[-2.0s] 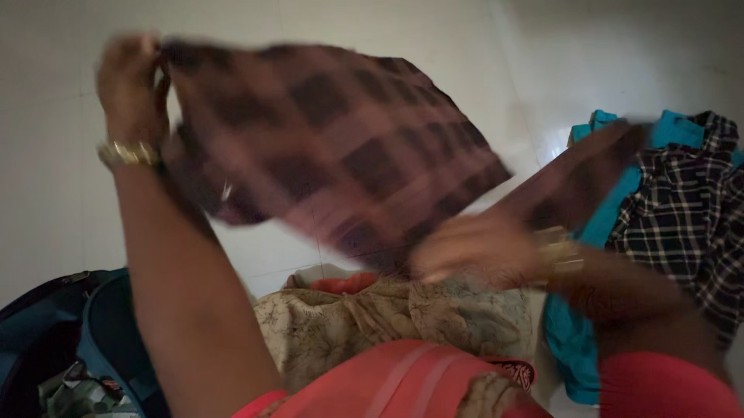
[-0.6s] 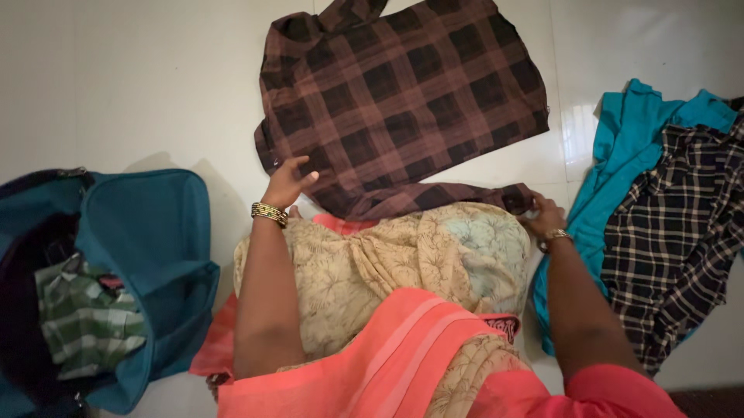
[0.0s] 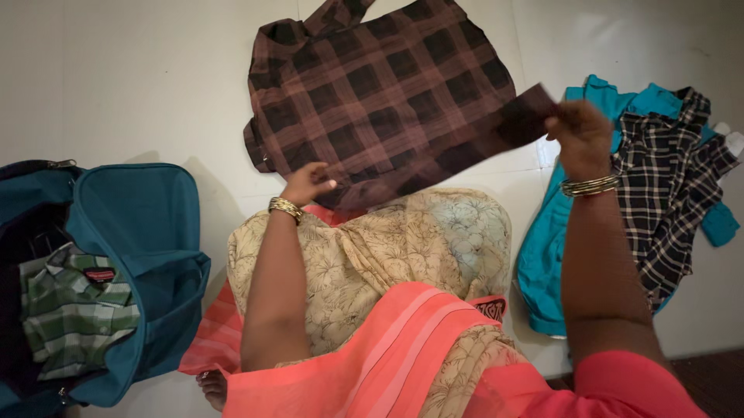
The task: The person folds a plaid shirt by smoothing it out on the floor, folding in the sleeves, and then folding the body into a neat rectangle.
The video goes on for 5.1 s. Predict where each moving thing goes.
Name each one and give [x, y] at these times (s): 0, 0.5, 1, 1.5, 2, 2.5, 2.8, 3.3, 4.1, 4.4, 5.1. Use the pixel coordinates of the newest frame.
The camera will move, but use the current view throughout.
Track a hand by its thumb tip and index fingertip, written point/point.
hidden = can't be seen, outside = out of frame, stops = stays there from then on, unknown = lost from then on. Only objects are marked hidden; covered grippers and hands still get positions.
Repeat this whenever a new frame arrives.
brown and black plaid shirt: [381, 107] [377, 109] [379, 112] [380, 117] [389, 120] [389, 120] [380, 110] [382, 113] [385, 128] [384, 134] [379, 126]
left hand: [335, 186]/[326, 164] [349, 213]/[350, 195] [336, 184]/[332, 191] [334, 186]/[327, 190] [328, 155]/[320, 149] outside outside outside [365, 112]/[359, 110] [328, 87]/[320, 79] [318, 73]/[304, 64]
right hand: [547, 122]/[553, 117] [538, 66]/[541, 60] [513, 56]/[518, 51] [478, 147]/[488, 124] [440, 101]/[449, 95] [422, 93]/[424, 91] [416, 79]/[416, 78] [424, 67]/[420, 64] [452, 69]/[451, 68] [467, 69]/[465, 68] [458, 35]/[471, 26]

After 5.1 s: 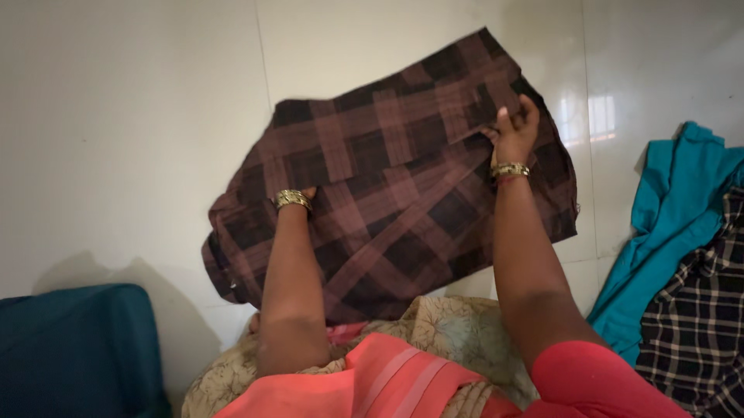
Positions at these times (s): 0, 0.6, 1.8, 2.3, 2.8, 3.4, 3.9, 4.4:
brown and black plaid shirt: [395, 186] [398, 154] [418, 186] [421, 171] [426, 170] [416, 160] [419, 160] [439, 150]
left hand: [313, 162]/[294, 148] [316, 115]/[292, 94] [363, 144]/[340, 125] [387, 124]/[355, 89] [425, 256]/[413, 209] [421, 272]/[412, 220] [425, 270]/[415, 218] [418, 262]/[409, 215]
right hand: [499, 109]/[518, 94] [502, 76]/[543, 52] [483, 117]/[512, 84] [501, 114]/[522, 76] [504, 104]/[545, 68] [420, 203]/[442, 153] [513, 167]/[542, 130] [515, 177]/[544, 138]

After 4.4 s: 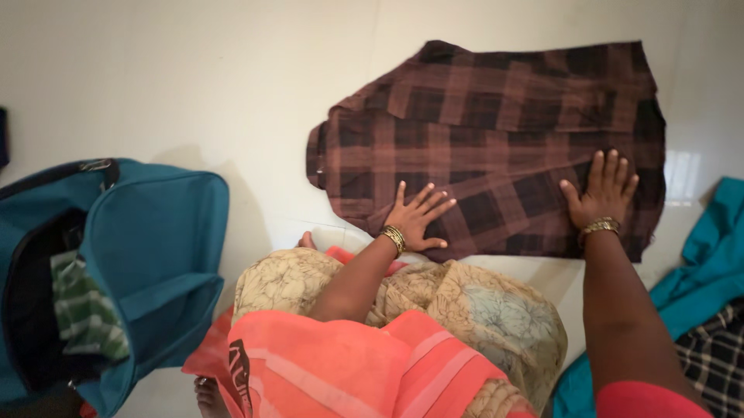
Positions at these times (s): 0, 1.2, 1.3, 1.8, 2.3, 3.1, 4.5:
brown and black plaid shirt: [488, 151] [495, 139] [496, 140] [495, 168] [483, 187] [489, 186] [505, 166]
left hand: [446, 241]/[449, 196] [368, 123]/[348, 92] [360, 149]/[349, 124] [388, 236]/[383, 223] [372, 245]/[366, 237] [375, 237]/[370, 234] [502, 247]/[499, 217]
right hand: [562, 183]/[603, 152] [574, 178]/[618, 143] [572, 177]/[616, 142] [525, 244]/[545, 209] [510, 279]/[510, 277] [466, 276]/[456, 272] [584, 256]/[601, 231]

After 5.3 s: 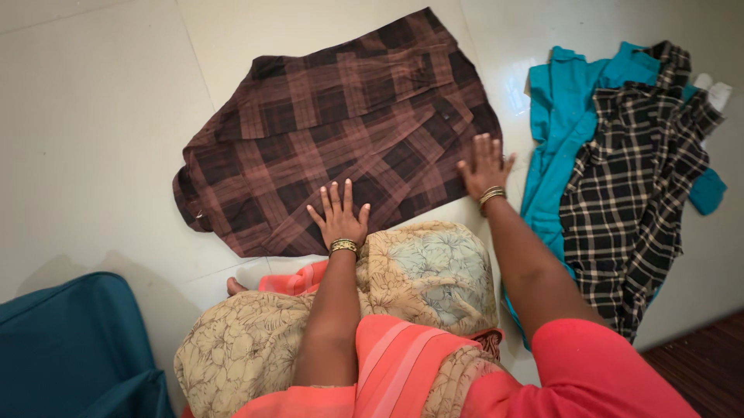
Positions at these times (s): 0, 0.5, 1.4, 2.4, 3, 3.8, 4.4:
brown and black plaid shirt: [339, 139] [339, 138] [340, 139] [340, 136] [338, 129] [361, 160] [352, 152]
left hand: [368, 203]/[347, 179] [366, 204]/[345, 178] [252, 155]/[220, 137] [347, 180]/[318, 158] [342, 186]/[310, 159] [340, 213]/[308, 199] [361, 202]/[329, 179]
right hand: [461, 162]/[479, 136] [353, 180]/[349, 147] [351, 174]/[352, 142] [349, 171]/[350, 138] [353, 168]/[356, 135] [457, 197]/[472, 166] [380, 113]/[388, 86]

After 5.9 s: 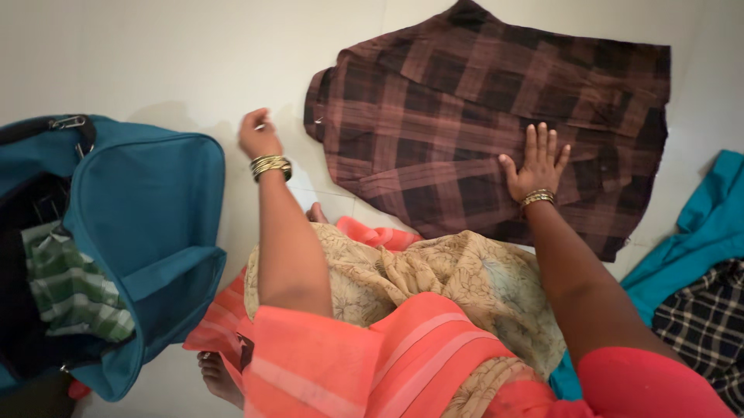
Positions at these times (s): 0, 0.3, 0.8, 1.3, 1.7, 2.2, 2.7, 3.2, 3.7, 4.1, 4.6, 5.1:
brown and black plaid shirt: [494, 134] [494, 129] [496, 127] [497, 128] [499, 128] [501, 130] [488, 151] [478, 143] [485, 141] [483, 142] [479, 148] [478, 154]
left hand: [269, 119]/[267, 110] [300, 123]/[308, 101] [313, 128]/[309, 85] [307, 128]/[305, 70] [309, 131]/[314, 73] [310, 128]/[308, 104] [364, 204]/[360, 179] [365, 201]/[361, 184] [363, 194]/[357, 187] [360, 187]/[352, 188] [355, 188]/[349, 190] [352, 190]/[345, 192]
right hand: [502, 156]/[533, 126] [503, 155]/[534, 125] [504, 152]/[534, 123] [506, 151]/[536, 121] [506, 152]/[536, 122] [511, 152]/[543, 121] [479, 181]/[494, 163] [455, 232]/[452, 231] [436, 236]/[438, 238] [438, 235]/[434, 239] [435, 237]/[432, 243] [432, 243]/[426, 249]

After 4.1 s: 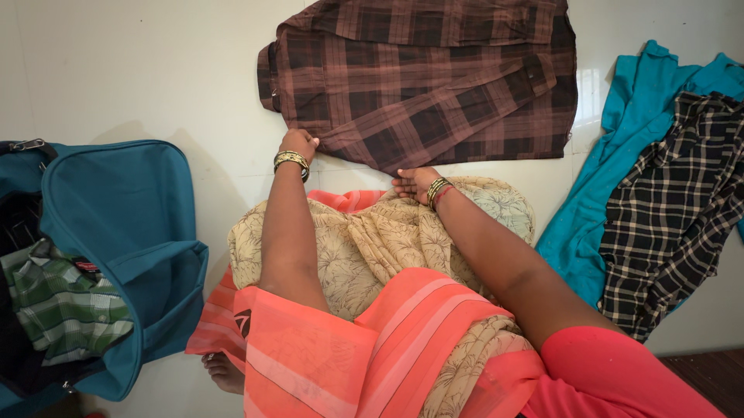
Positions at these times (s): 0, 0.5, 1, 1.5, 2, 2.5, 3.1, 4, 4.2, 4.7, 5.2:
left hand: [318, 141]/[310, 144] [312, 141]/[307, 145] [309, 143]/[304, 147] [346, 147]/[339, 136] [401, 157]/[398, 133] [412, 158]/[401, 123] stops
right hand: [399, 170]/[398, 176] [397, 173]/[396, 180] [396, 178]/[392, 186] [398, 181]/[395, 189] [400, 179]/[397, 182] [430, 137]/[428, 115] [459, 103]/[464, 81] [472, 90]/[493, 67] [472, 90]/[496, 66] [472, 88]/[496, 63] [478, 99]/[505, 71]

